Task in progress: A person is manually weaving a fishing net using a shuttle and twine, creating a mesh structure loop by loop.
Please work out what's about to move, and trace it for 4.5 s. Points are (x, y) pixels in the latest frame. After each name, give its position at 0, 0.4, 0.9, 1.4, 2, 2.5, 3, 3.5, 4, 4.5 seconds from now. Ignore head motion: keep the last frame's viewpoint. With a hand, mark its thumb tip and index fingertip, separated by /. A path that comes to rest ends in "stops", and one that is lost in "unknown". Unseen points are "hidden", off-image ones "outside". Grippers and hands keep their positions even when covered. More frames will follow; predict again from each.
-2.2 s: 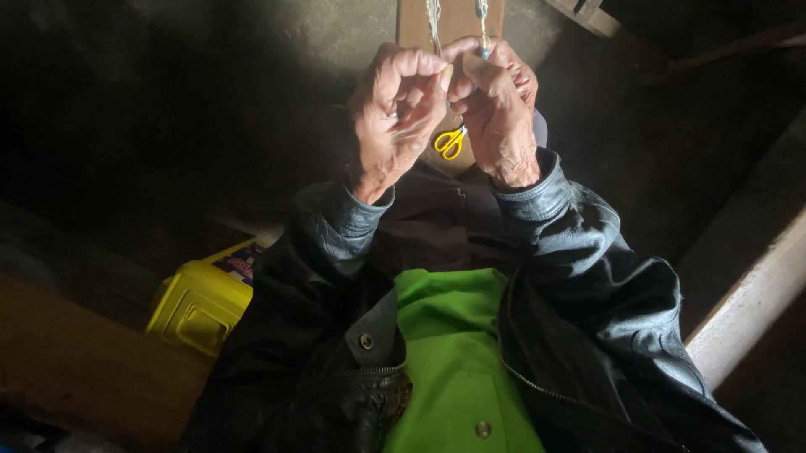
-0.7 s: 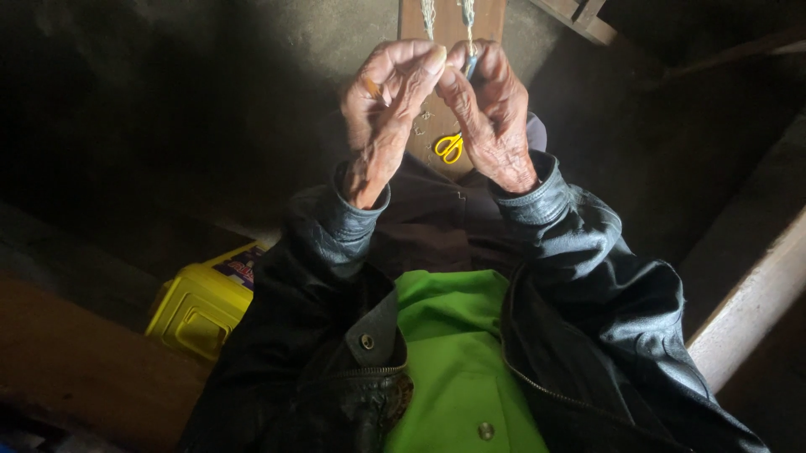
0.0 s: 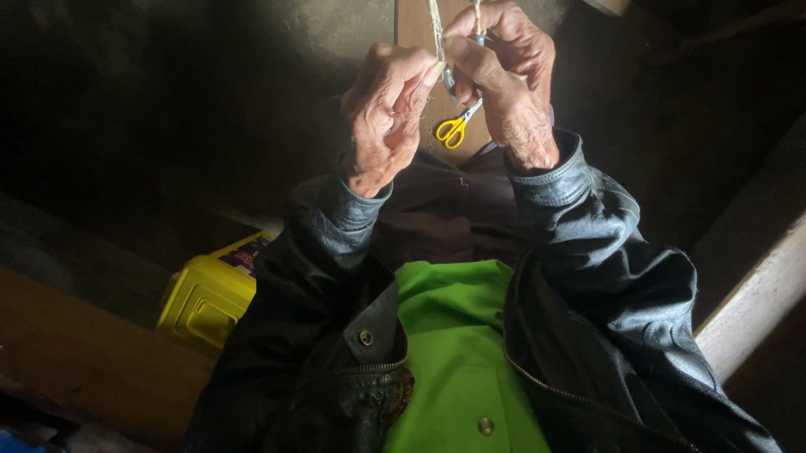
slim netting shuttle wound with white twine: (382, 105) (388, 119) (392, 121) (409, 129) (415, 127) (418, 131) (383, 122) (338, 111) (342, 105) (347, 100)
white fishing net with metal sinkers: (438, 31) (453, 31) (457, 25) (458, 24) (458, 14) (456, 15) (465, 21) (462, 26) (441, 39) (450, 19)
thin white twine: hidden (446, 60) (449, 57) (454, 54) hidden hidden (454, 70) (412, 69) (429, 88) (443, 76)
left hand: (435, 71)/(432, 69) (442, 83)/(436, 79) (441, 78)/(436, 79) (442, 106)/(448, 72) (440, 83)/(447, 64) (428, 78)/(445, 66) (438, 103)/(443, 69) (343, 47)/(359, 71) (403, 82)/(400, 99) (409, 75)/(417, 78)
right hand: (455, 38)/(453, 44) (459, 30)/(451, 33) (461, 37)/(457, 44) (463, 45)/(461, 43) (462, 39)/(459, 24) (454, 37)/(462, 42) (458, 42)/(453, 51) (459, 47)/(457, 52) (441, 73)/(449, 83) (486, 54)/(461, 47)

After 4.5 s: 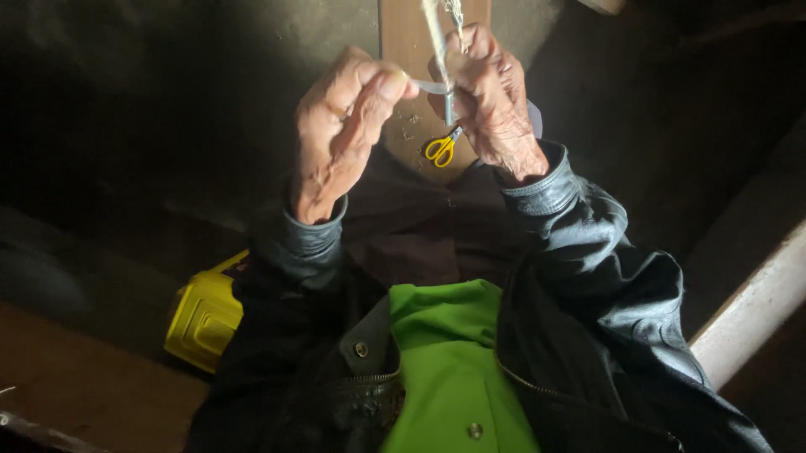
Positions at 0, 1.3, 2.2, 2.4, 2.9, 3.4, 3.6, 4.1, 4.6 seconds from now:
slim netting shuttle wound with white twine: (336, 111) (381, 139) hidden hidden hidden (381, 178) (380, 180) (367, 177) (365, 172)
white fishing net with metal sinkers: (437, 30) (431, 24) (417, 44) (423, 44) (437, 36) (432, 37) (430, 39) (417, 40) (408, 29)
thin white twine: (431, 87) (426, 67) (419, 83) (428, 94) (424, 77) (403, 80) (399, 82) (382, 84) (395, 81)
left hand: (398, 86)/(406, 89) (424, 120)/(435, 101) (417, 135)/(431, 110) (426, 145)/(435, 114) (413, 128)/(420, 109) (368, 128)/(372, 114) (360, 131)/(366, 118) (336, 124)/(344, 112) (340, 95)/(368, 82)
right hand: (473, 65)/(448, 56) (452, 45)/(476, 46) (433, 73)/(475, 83) (433, 74)/(484, 80) (452, 61)/(484, 68) (445, 65)/(469, 68) (445, 68)/(476, 77) (455, 69)/(486, 85) (435, 76)/(470, 81)

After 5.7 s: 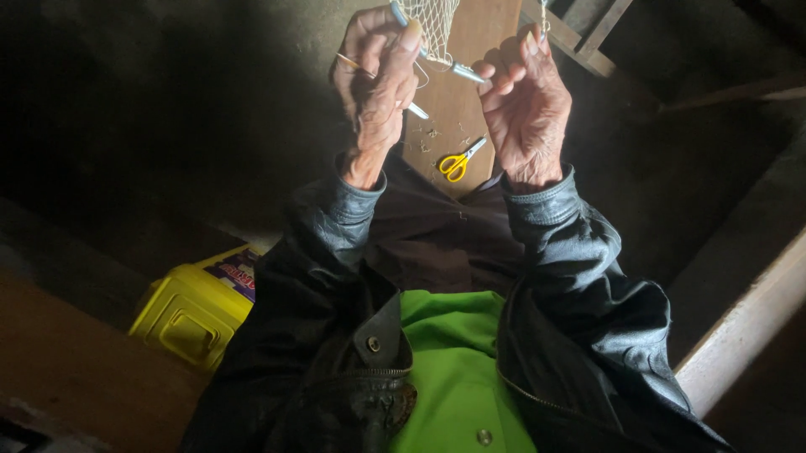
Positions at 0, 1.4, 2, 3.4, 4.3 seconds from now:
slim netting shuttle wound with white twine: (412, 107) (400, 117) (401, 31) (480, 114) hidden
white fishing net with metal sinkers: (431, 25) outside outside outside outside
thin white twine: (423, 76) (454, 55) (494, 68) (497, 39) (476, 46)
left hand: (363, 130)/(403, 25) (367, 11)/(412, 47) outside/(419, 6) (395, 30)/(403, 16) (494, 128)/(503, 109)
right hand: (525, 49)/(533, 40) (504, 58)/(515, 62) (476, 55)/(515, 75) (496, 27)/(506, 33) (505, 25)/(497, 25)

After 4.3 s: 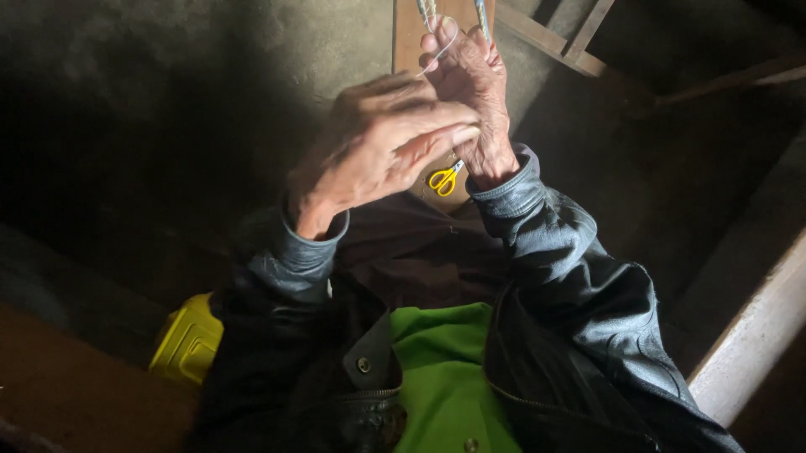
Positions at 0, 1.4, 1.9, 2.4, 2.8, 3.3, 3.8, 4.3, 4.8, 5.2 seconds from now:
slim netting shuttle wound with white twine: hidden hidden (446, 27) (463, 41) (476, 51) (386, 71) hidden hidden hidden hidden
white fishing net with metal sinkers: (428, 11) (432, 14) (432, 19) (481, 27) (454, 25) (420, 22) (430, 28) (432, 32) (431, 35) (430, 42)
thin white twine: (438, 54) hidden hidden hidden hidden (415, 48) (423, 36) (422, 51) (420, 74) (448, 86)
left hand: (465, 130)/(470, 111) (411, 22)/(420, 26) (414, 25)/(424, 2) (434, 34)/outside (494, 55)/(509, 43) (337, 192)/(369, 116) (416, 66)/(417, 35) (413, 83)/(416, 80) (409, 125)/(411, 100) (374, 226)/(439, 130)
right hand: (464, 33)/(456, 33) (451, 36)/(472, 54) (448, 43)/(464, 52) (446, 40)/(462, 46) (445, 38)/(460, 37) (438, 42)/(470, 74) (444, 42)/(472, 69) (442, 42)/(478, 73) (441, 46)/(479, 77) (441, 48)/(468, 74)

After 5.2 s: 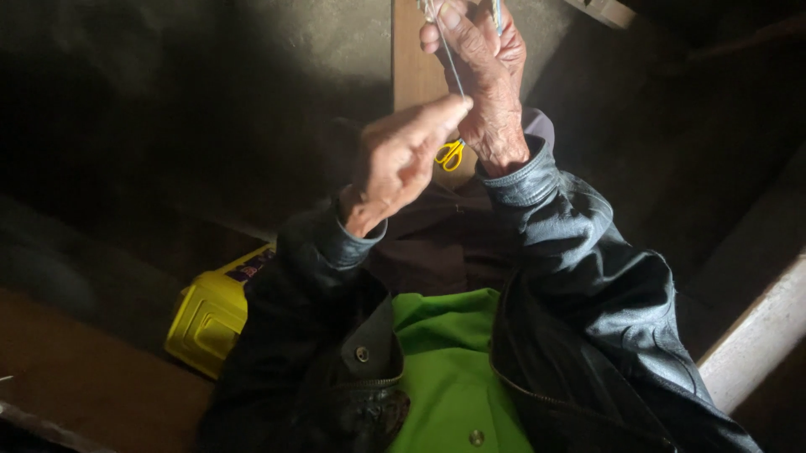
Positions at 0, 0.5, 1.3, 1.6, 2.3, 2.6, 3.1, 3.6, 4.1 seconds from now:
slim netting shuttle wound with white twine: hidden hidden (439, 183) (431, 196) (398, 147) (401, 170) (368, 137) (325, 94) (329, 93)
white fishing net with metal sinkers: (429, 9) (441, 16) outside outside outside outside (518, 2) outside (494, 4)
thin white twine: (451, 60) (466, 84) (513, 101) (516, 82) (468, 100) (487, 119) (563, 98) (558, 30) (557, 53)
left hand: (375, 220)/(442, 111) (423, 161)/(470, 125) (454, 131)/(503, 121) (436, 126)/(486, 126) (396, 140)/(410, 121) (403, 179)/(406, 170) (463, 167)/(485, 164) (462, 66)/(497, 58) (472, 56)/(500, 47)
right hand: (442, 16)/(474, 45) (455, 27)/(500, 63) (528, 27)/(535, 49) (563, 41)/(548, 41) (580, 45)/(552, 45) (608, 42)/(555, 44) (623, 51)/(569, 65) (626, 56)/(557, 43) (638, 65)/(549, 86)

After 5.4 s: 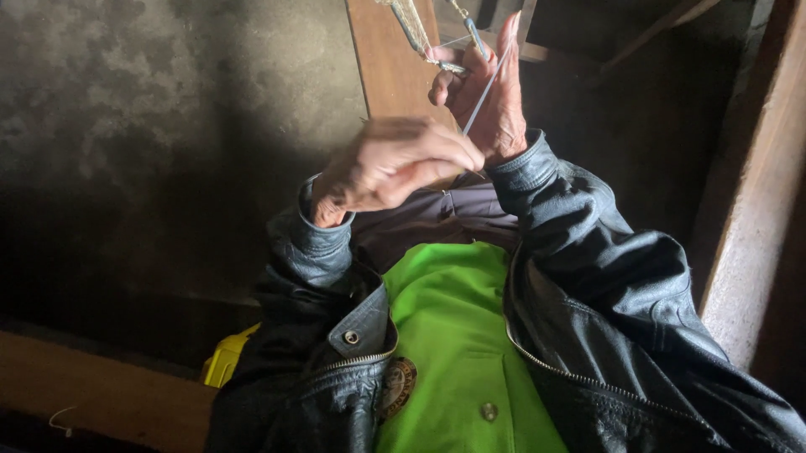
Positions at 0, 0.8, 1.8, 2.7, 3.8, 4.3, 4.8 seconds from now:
slim netting shuttle wound with white twine: hidden (304, 104) (309, 95) hidden (374, 98) (387, 136) hidden
white fishing net with metal sinkers: (412, 25) (405, 23) (401, 12) (402, 35) (413, 24) (415, 41) (413, 49)
thin white twine: (486, 91) (455, 43) (456, 35) (470, 43) (415, 87) hidden hidden
left hand: (442, 160)/(470, 161) (403, 68)/(417, 53) (400, 48)/(402, 27) (447, 49)/(449, 34) (299, 72)/(302, 74) (378, 74)/(379, 76) (438, 118)/(433, 108)
right hand: (518, 21)/(469, 71) (508, 27)/(458, 59) (489, 24)/(465, 30) (478, 30)/(419, 21) (475, 69)/(445, 78) (467, 84)/(458, 88) (470, 90)/(463, 94)

